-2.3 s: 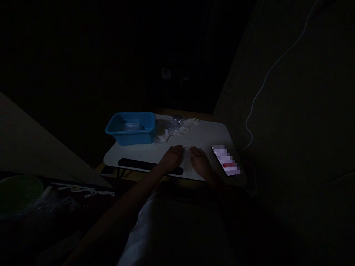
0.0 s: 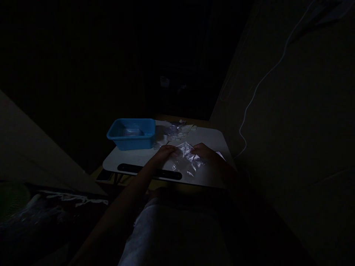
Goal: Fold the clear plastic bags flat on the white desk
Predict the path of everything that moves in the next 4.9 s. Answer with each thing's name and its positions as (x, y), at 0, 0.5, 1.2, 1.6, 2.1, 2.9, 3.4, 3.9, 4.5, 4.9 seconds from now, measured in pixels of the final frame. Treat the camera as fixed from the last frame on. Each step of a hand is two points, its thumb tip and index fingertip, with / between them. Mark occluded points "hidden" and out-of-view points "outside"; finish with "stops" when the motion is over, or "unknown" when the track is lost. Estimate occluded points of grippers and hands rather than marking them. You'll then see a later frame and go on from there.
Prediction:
left hand: (178, 149)/(177, 150) (179, 148)/(176, 149) (180, 155)/(178, 153) (177, 154)/(177, 155) (174, 153)/(178, 154) (174, 151)/(172, 145) (184, 161)/(187, 153) (182, 160)/(178, 150) (174, 156)/(168, 148) (199, 159)/(195, 152)
right hand: (190, 153)/(192, 154) (193, 150)/(194, 150) (197, 155)/(197, 156) (197, 157)/(199, 159) (199, 158)/(197, 158) (201, 156)/(199, 152) (191, 162)/(190, 153) (190, 162)/(193, 154) (185, 167)/(193, 153) (189, 167)/(191, 153)

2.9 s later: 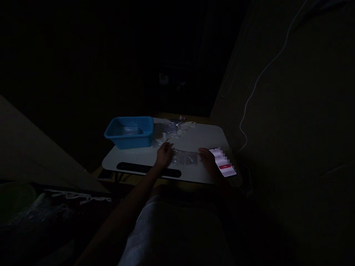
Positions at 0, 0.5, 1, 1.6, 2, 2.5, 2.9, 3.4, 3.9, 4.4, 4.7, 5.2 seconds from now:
left hand: (173, 149)/(171, 143) (183, 159)/(186, 151) (181, 158)/(178, 148) (173, 154)/(168, 146) (198, 157)/(195, 150) (197, 157)/(194, 152) (191, 156)/(186, 151) (187, 156)/(181, 150) (181, 157)/(176, 149) stops
right hand: (200, 154)/(198, 149) (190, 159)/(190, 151) (189, 159)/(192, 151) (185, 164)/(193, 150) (188, 164)/(191, 150) (191, 163)/(192, 151) (189, 164)/(193, 151) (186, 163)/(193, 151) (186, 163)/(194, 150) (195, 154)/(196, 146) unknown

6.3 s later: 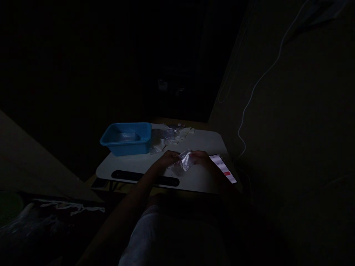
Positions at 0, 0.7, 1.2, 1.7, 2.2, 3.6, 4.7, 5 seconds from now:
left hand: (182, 159)/(181, 161) (177, 154)/(177, 158) (177, 155)/(176, 158) (176, 155)/(178, 156) (176, 155)/(178, 156) (174, 153)/(176, 148) (175, 163)/(174, 155) (173, 165)/(173, 155)
right hand: (189, 155)/(188, 156) (185, 158)/(186, 159) (185, 159)/(185, 159) (186, 158)/(186, 159) (188, 159)/(188, 160) (191, 159)/(188, 156) (187, 161)/(185, 152) (171, 165)/(173, 154)

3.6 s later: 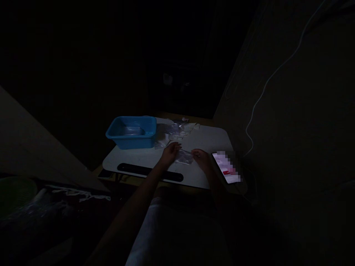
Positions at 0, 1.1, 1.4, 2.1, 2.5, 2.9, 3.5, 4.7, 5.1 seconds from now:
left hand: (178, 148)/(180, 144) (178, 159)/(178, 150) (177, 160)/(177, 150) (177, 160)/(178, 150) stops
right hand: (195, 155)/(192, 152) (191, 157)/(189, 148) (175, 160)/(177, 150) (176, 159)/(178, 151) (176, 160)/(178, 151) (176, 159)/(179, 151) (176, 159)/(179, 151) (178, 159)/(183, 151) (183, 158)/(188, 150)

